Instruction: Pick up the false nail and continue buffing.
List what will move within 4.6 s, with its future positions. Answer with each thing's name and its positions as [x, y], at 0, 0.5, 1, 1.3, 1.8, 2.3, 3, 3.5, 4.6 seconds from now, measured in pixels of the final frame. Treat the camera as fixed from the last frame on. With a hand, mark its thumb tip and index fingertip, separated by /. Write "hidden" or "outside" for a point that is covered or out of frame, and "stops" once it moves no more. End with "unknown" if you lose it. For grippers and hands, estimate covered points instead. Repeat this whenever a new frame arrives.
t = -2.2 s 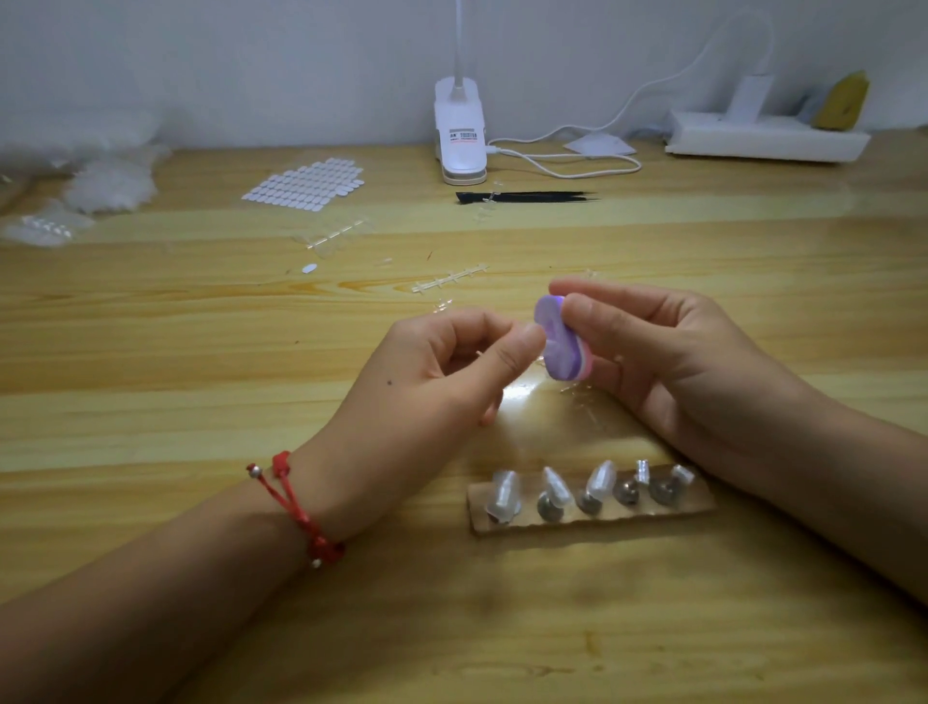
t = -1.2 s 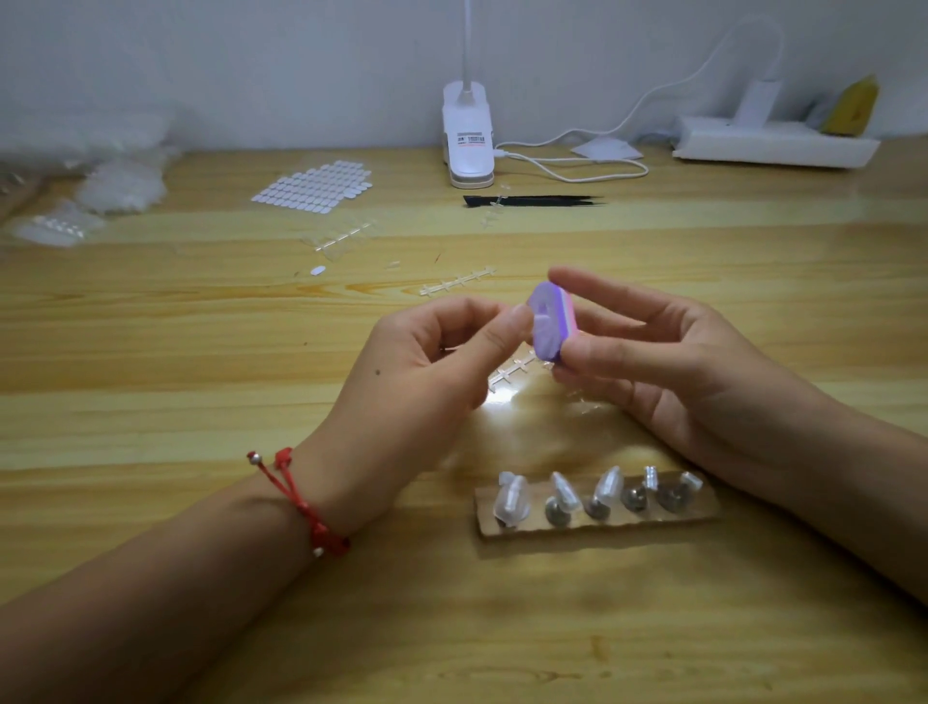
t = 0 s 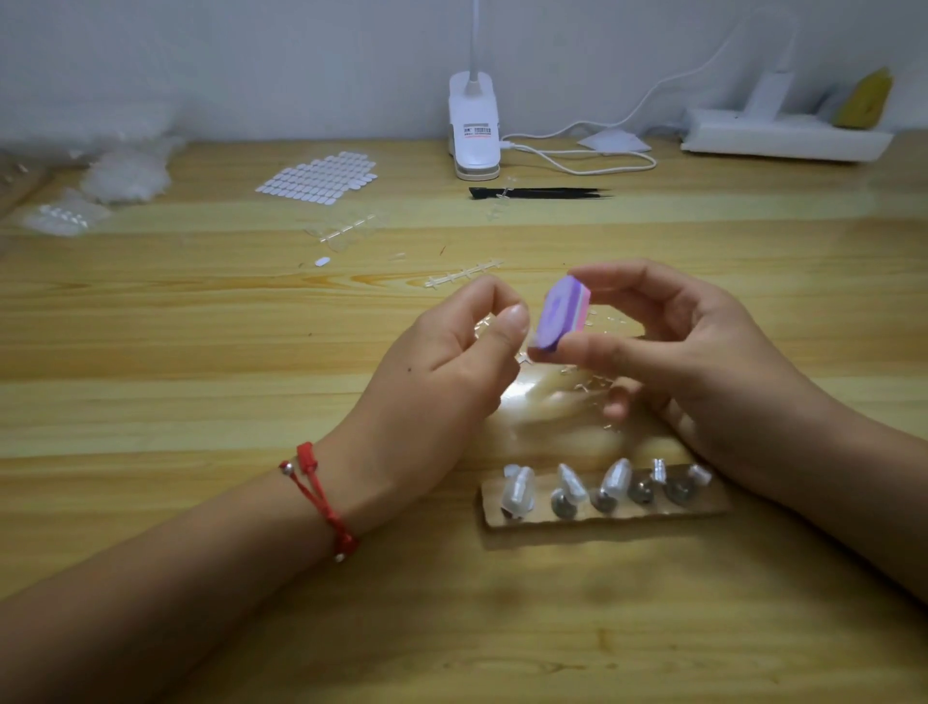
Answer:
purple nail buffer block: [561, 312] [556, 308] [559, 303] [543, 337] [543, 326] [548, 348] [554, 335] [554, 334] [562, 318]
clear false nail: [528, 334] [532, 335] [525, 322] [521, 316] [526, 316] [523, 310] [530, 318] stops
left hand: [526, 305]/[516, 347] [531, 301]/[523, 349] [522, 299]/[505, 341] [517, 298]/[504, 339] [529, 288]/[508, 338] [513, 283]/[510, 329] [530, 297]/[517, 343] [524, 293]/[511, 342] [527, 298]/[518, 346]
right hand: [567, 370]/[561, 288] [568, 367]/[541, 285] [562, 368]/[536, 273] [558, 384]/[523, 284] [552, 380]/[525, 285] [549, 406]/[530, 306] [573, 379]/[565, 298] [556, 386]/[573, 297] [568, 364]/[567, 288]

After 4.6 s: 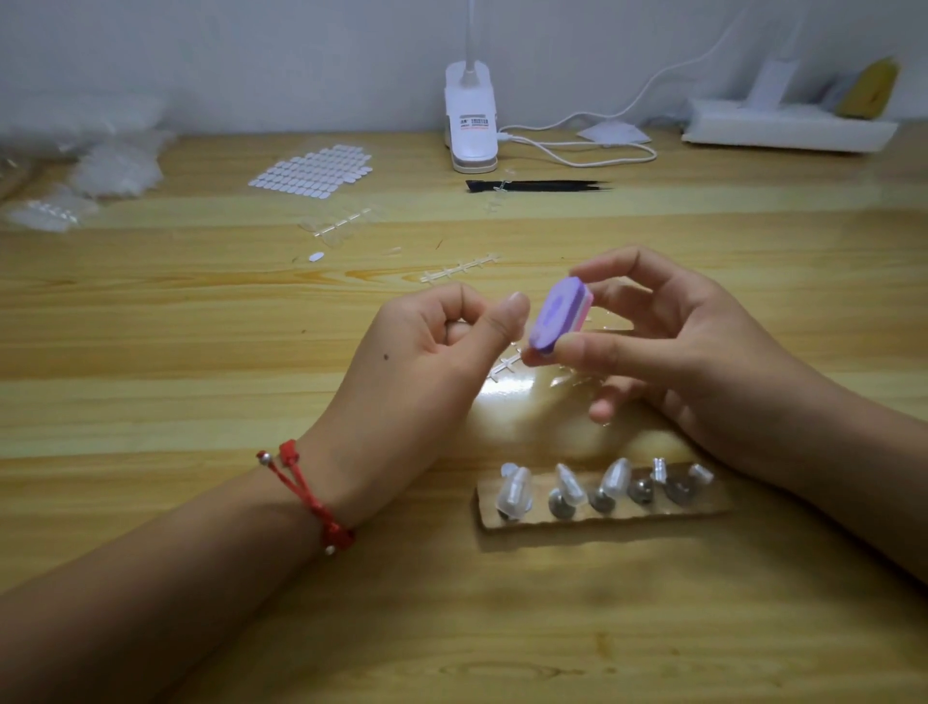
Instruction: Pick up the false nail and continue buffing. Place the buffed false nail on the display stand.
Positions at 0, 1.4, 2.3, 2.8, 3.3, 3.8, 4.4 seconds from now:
purple nail buffer block: [560, 314] [554, 291] [633, 339] [640, 314] [650, 319] stops
clear false nail: [532, 316] [553, 332] [547, 321] [555, 312] [562, 328] [676, 470] [661, 471]
left hand: [524, 293]/[515, 342] [541, 309]/[520, 359] [551, 294]/[563, 345] [568, 310]/[571, 329] [583, 346]/[572, 313] [686, 512]/[690, 465] [687, 503]/[667, 466]
right hand: [566, 361]/[565, 283] [573, 330]/[539, 259] [596, 323]/[595, 342] [567, 312]/[558, 322] [561, 327]/[558, 366] [603, 280]/[579, 297] [585, 279]/[576, 298]

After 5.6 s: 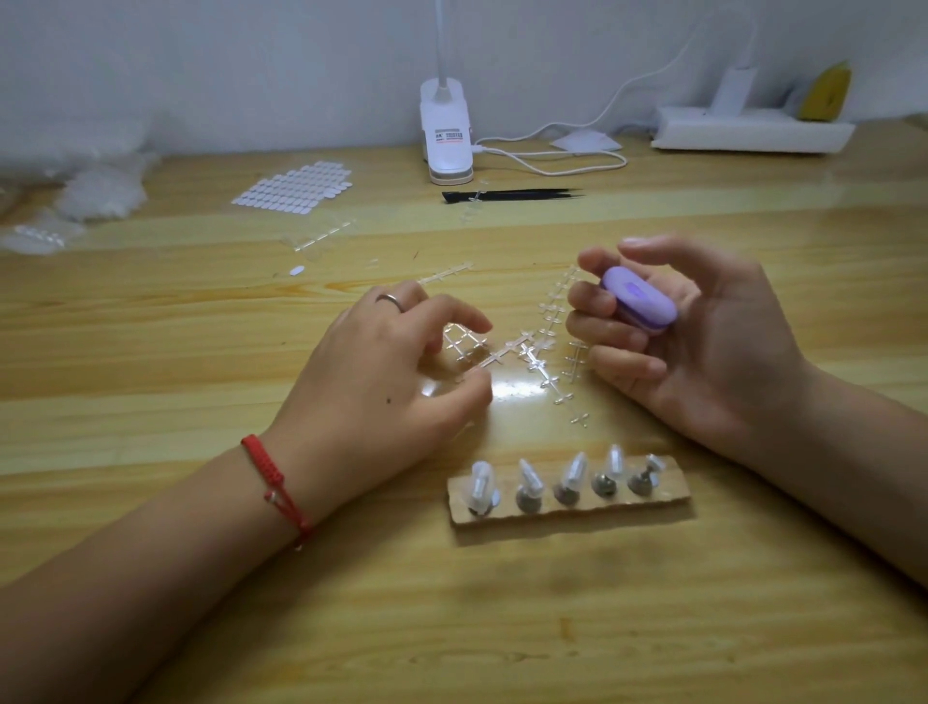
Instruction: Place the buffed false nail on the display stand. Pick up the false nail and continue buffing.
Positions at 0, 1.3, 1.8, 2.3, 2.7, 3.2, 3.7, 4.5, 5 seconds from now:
purple nail buffer block: [639, 298] [645, 283] [627, 299] [614, 311] [598, 332] [614, 308] [608, 310] [601, 317] [610, 311]
clear plastic false nail sprue: [554, 308] [555, 324] [550, 338] [546, 341] [526, 346] [546, 341] [545, 339] [537, 343] [538, 343]
left hand: [492, 370]/[498, 330] [478, 343]/[494, 321] [497, 323]/[518, 363] [517, 334]/[516, 337] [508, 309]/[511, 308] [507, 321]/[507, 327] [506, 326]/[510, 326] [516, 328]/[523, 331] [513, 327]/[494, 345]
right hand: [624, 253]/[591, 272] [560, 281]/[563, 284] [542, 301]/[535, 294] [532, 309]/[530, 325] [510, 347]/[515, 359] [533, 308]/[525, 316] [534, 318]/[520, 331] [529, 330]/[518, 345] [528, 323]/[532, 338]

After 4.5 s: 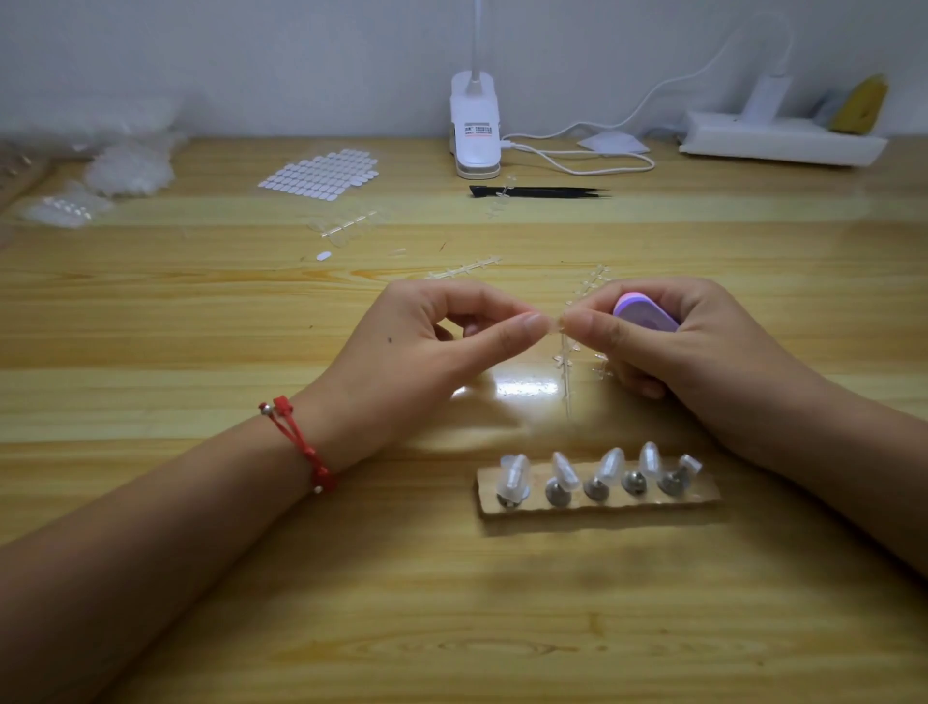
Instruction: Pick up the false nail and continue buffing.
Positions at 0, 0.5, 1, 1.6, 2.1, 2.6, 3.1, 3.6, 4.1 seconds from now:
purple nail buffer block: [645, 314] [653, 309] [641, 334] [556, 319] stops
clear false nail: [554, 324] [548, 322] [537, 302] [545, 310] [551, 335] stops
clear plastic false nail sprue: [579, 337] [581, 337] [564, 385] stops
left hand: [555, 322]/[558, 325] [553, 320]/[531, 338] [538, 301]/[537, 309] [542, 301]/[543, 332] [549, 314]/[550, 342] [549, 321]/[551, 346] [549, 321]/[552, 346] [550, 322]/[554, 345] [558, 322]/[556, 348]
right hand: [572, 323]/[556, 338] [570, 316]/[569, 332] [567, 275]/[548, 294] [568, 316]/[528, 282] [574, 312]/[530, 285] [585, 308]/[536, 281] stops

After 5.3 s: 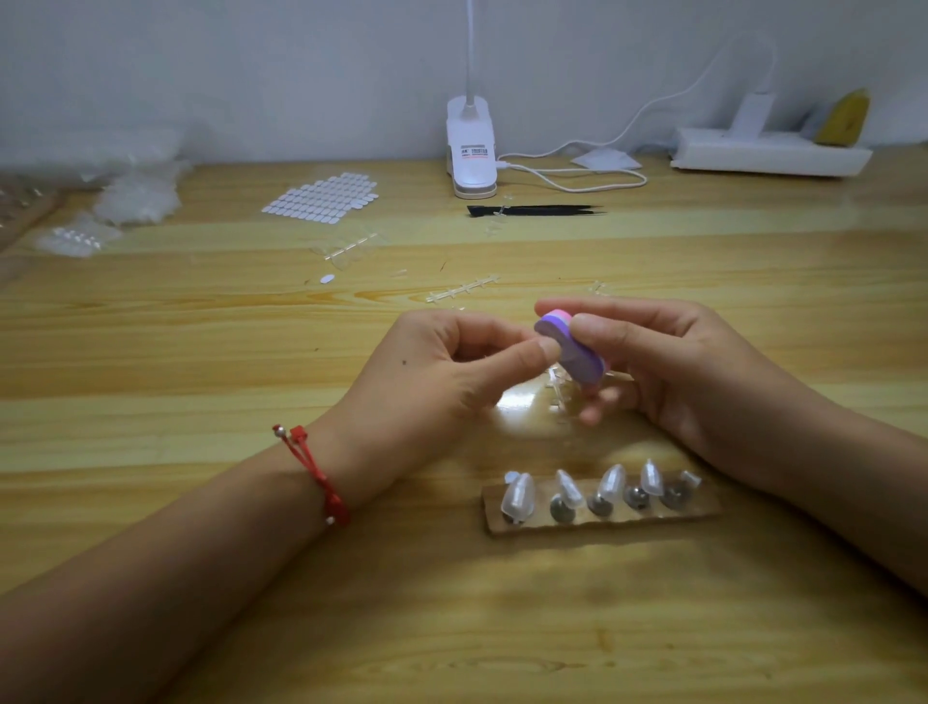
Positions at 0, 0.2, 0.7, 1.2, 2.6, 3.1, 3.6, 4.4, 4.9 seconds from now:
purple nail buffer block: [570, 345] [566, 345] [561, 344] [563, 328] [570, 315] [571, 314] [570, 313] [546, 350] [546, 347]
clear false nail: [563, 354] [574, 371] [599, 403] [547, 328] [541, 344] [542, 344] [542, 336] [539, 328] [544, 329]
left hand: [562, 345]/[570, 361] [574, 357]/[579, 372] [604, 393]/[597, 406] [546, 320]/[552, 331] [541, 327]/[547, 352] [543, 330]/[544, 355] [539, 324]/[543, 349] [537, 322]/[543, 341] [543, 326]/[550, 345]
right hand: [575, 333]/[532, 311] [570, 341]/[530, 319] [564, 330]/[529, 309] [587, 324]/[567, 301] [588, 316]/[574, 298] [591, 314]/[578, 297] [593, 309]/[584, 289] [580, 330]/[573, 307] [578, 327]/[572, 308]

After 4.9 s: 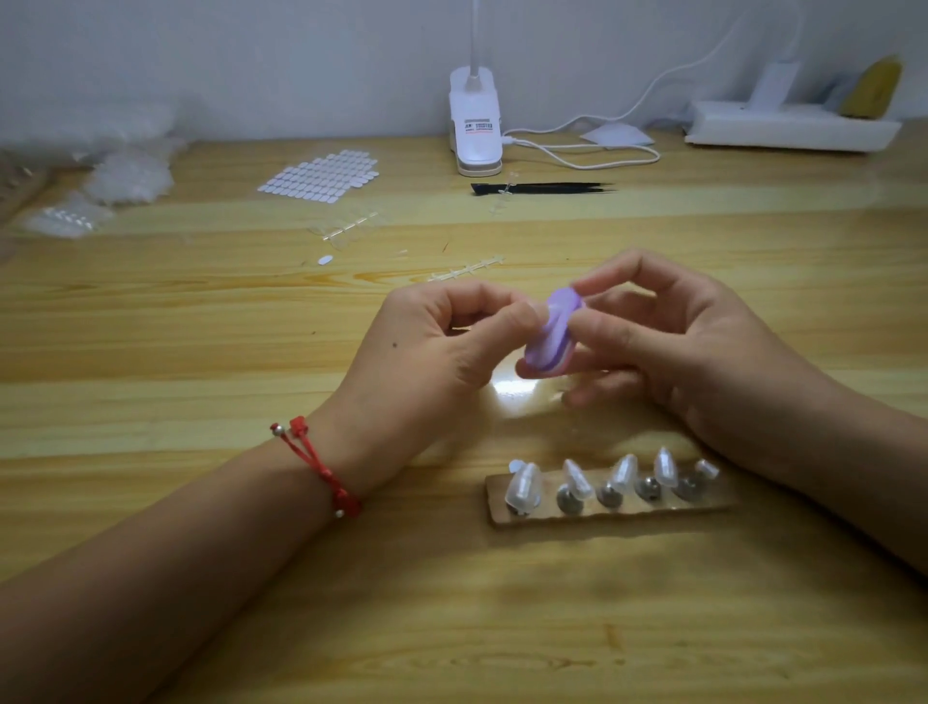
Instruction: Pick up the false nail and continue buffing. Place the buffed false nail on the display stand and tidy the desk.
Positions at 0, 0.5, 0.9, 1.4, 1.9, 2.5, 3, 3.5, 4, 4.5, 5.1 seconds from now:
purple nail buffer block: [554, 329] [560, 321] [587, 281] [569, 310] [562, 324] [574, 348] [557, 355] [550, 356] [639, 330] [660, 319] [693, 330]
clear false nail: [552, 311] [555, 311] [555, 311] [550, 310] [552, 315] [554, 318] [545, 312] [539, 309] [548, 304] [554, 317] [570, 326]
left hand: [552, 307]/[559, 327] [555, 308]/[561, 326] [559, 307]/[557, 326] [552, 307]/[556, 327] [555, 314]/[556, 341] [546, 300]/[551, 323] [552, 294]/[550, 311] [547, 288]/[549, 306] [557, 289]/[557, 295] [562, 318]/[556, 331] [584, 331]/[581, 346]
right hand: [589, 308]/[583, 288] [599, 304]/[591, 282] [614, 279]/[606, 260] [605, 292]/[598, 267] [600, 306]/[597, 281] [581, 336]/[565, 307] [569, 347]/[574, 318] [568, 355]/[578, 324] [620, 323]/[589, 324] [562, 329]/[559, 320] [572, 344]/[561, 305]

